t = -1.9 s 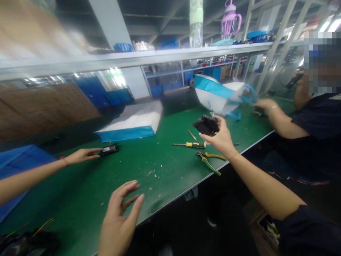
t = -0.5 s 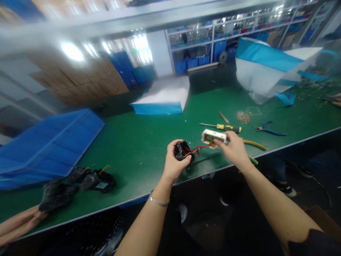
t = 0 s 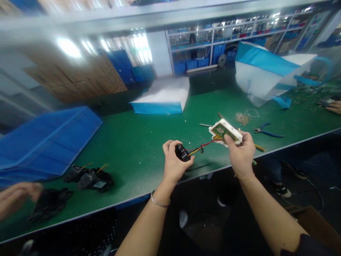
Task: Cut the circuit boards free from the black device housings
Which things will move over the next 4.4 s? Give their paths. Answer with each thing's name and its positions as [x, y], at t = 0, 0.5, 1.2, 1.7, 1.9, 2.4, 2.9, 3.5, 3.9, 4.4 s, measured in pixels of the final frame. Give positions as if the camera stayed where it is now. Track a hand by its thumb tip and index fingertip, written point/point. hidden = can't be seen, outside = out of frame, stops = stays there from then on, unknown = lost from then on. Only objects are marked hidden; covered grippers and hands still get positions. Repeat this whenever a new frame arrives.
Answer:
black device housing: [182, 152] [215, 156] [208, 168] [196, 163] [198, 164] [198, 166] [202, 162] [199, 164] [199, 165] [186, 157]
white-cased circuit board: [226, 132] [218, 122] [212, 124] [218, 122] [218, 122] [223, 122] [224, 119] [210, 131] [222, 124] [217, 128]
left hand: [193, 157]/[184, 146] [217, 187]/[230, 187] [212, 172]/[214, 160] [200, 161]/[197, 152] [202, 161]/[197, 144] [198, 162]/[207, 158] [201, 160]/[202, 156] [198, 163]/[198, 161] [202, 163]/[198, 159] [199, 164]/[188, 159]
right hand: [226, 136]/[234, 134] [219, 127]/[227, 126] [213, 126]/[212, 123] [219, 125]/[226, 124] [220, 125]/[228, 124] [224, 123]/[229, 122] [225, 123]/[233, 121] [211, 134]/[219, 134] [224, 128]/[230, 127] [219, 131]/[224, 129]

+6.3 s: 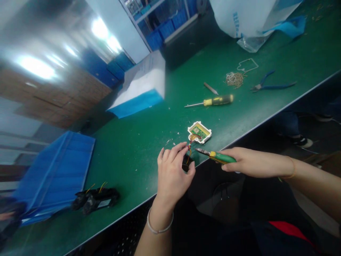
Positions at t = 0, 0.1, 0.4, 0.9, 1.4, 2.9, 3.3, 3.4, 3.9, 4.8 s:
black device housing: [187, 162] [187, 162] [186, 163] [186, 162] [185, 164] [185, 165] [182, 168] [182, 167] [169, 158] [167, 156]
white-cased circuit board: [199, 132] [199, 132] [199, 132] [199, 132] [199, 132] [199, 132] [194, 141] [193, 140] [218, 123] [199, 140]
green and yellow cutting pliers: [216, 156] [215, 158] [211, 160] [211, 159] [209, 160] [225, 124] [233, 122] stops
left hand: [191, 162]/[191, 149] [191, 162]/[191, 149] [191, 163]/[190, 148] [192, 163]/[191, 149] [190, 167]/[190, 151] [191, 167]/[190, 149] [189, 169]/[189, 160] [187, 169]/[183, 156] [176, 166]/[165, 152] [173, 161]/[164, 153]
right hand: [222, 169]/[217, 166] [221, 172]/[214, 168] [218, 173]/[207, 164] [216, 171]/[205, 159] [215, 172]/[206, 165] [227, 134]/[225, 117] [198, 155]/[183, 131] [197, 152]/[184, 130] [214, 132]/[208, 107] [172, 162]/[176, 159]

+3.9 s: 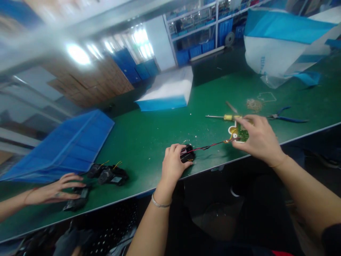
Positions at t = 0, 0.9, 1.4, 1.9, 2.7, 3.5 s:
black device housing: [186, 154] [185, 152] [187, 149] [188, 148] [184, 141] [191, 145]
white-cased circuit board: [239, 134] [220, 144] [220, 144] [209, 143] [186, 182] [215, 169]
left hand: [190, 163]/[185, 148] [189, 158]/[183, 149] [190, 156]/[187, 145] [190, 154]/[188, 145] [188, 145]/[181, 134] [194, 149]/[190, 141]
right hand: [234, 140]/[234, 119] [190, 157]/[193, 156] [201, 157]/[200, 154] [197, 158]/[207, 163] [199, 170]/[212, 186] [199, 154]/[199, 155]

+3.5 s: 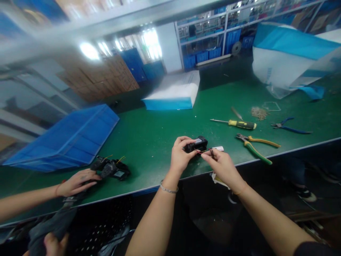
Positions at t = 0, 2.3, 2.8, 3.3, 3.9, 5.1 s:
right hand: [204, 155]/[203, 156] [299, 170]/[295, 163] [287, 160]/[282, 156] [286, 127]/[287, 122] [277, 127]/[278, 123] [277, 128]/[277, 123]

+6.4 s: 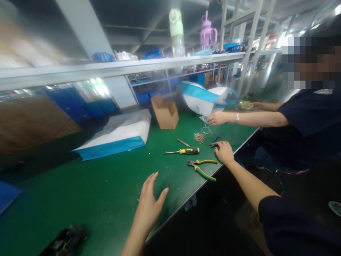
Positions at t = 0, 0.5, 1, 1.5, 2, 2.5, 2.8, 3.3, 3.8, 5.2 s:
left hand: [165, 188]/[157, 173] [131, 194]/[123, 183] [114, 202]/[108, 190] [109, 203]/[104, 192] [117, 201]/[115, 191] [132, 191]/[131, 184] [133, 192]/[131, 185] [141, 191]/[140, 184] [153, 191]/[154, 184] [155, 195]/[157, 188]
right hand: [217, 147]/[215, 145] [181, 162]/[179, 160] [155, 181]/[156, 180] [140, 202]/[140, 202] [170, 172]/[168, 173] [201, 133]/[200, 131] [195, 134]/[194, 135] [179, 200]/[179, 197] [179, 182]/[182, 174] [195, 136]/[197, 135]

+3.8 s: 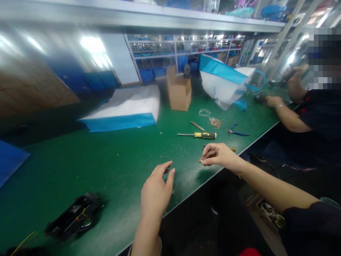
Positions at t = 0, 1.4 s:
right hand: [204, 164]/[205, 156] [209, 121]/[211, 120]

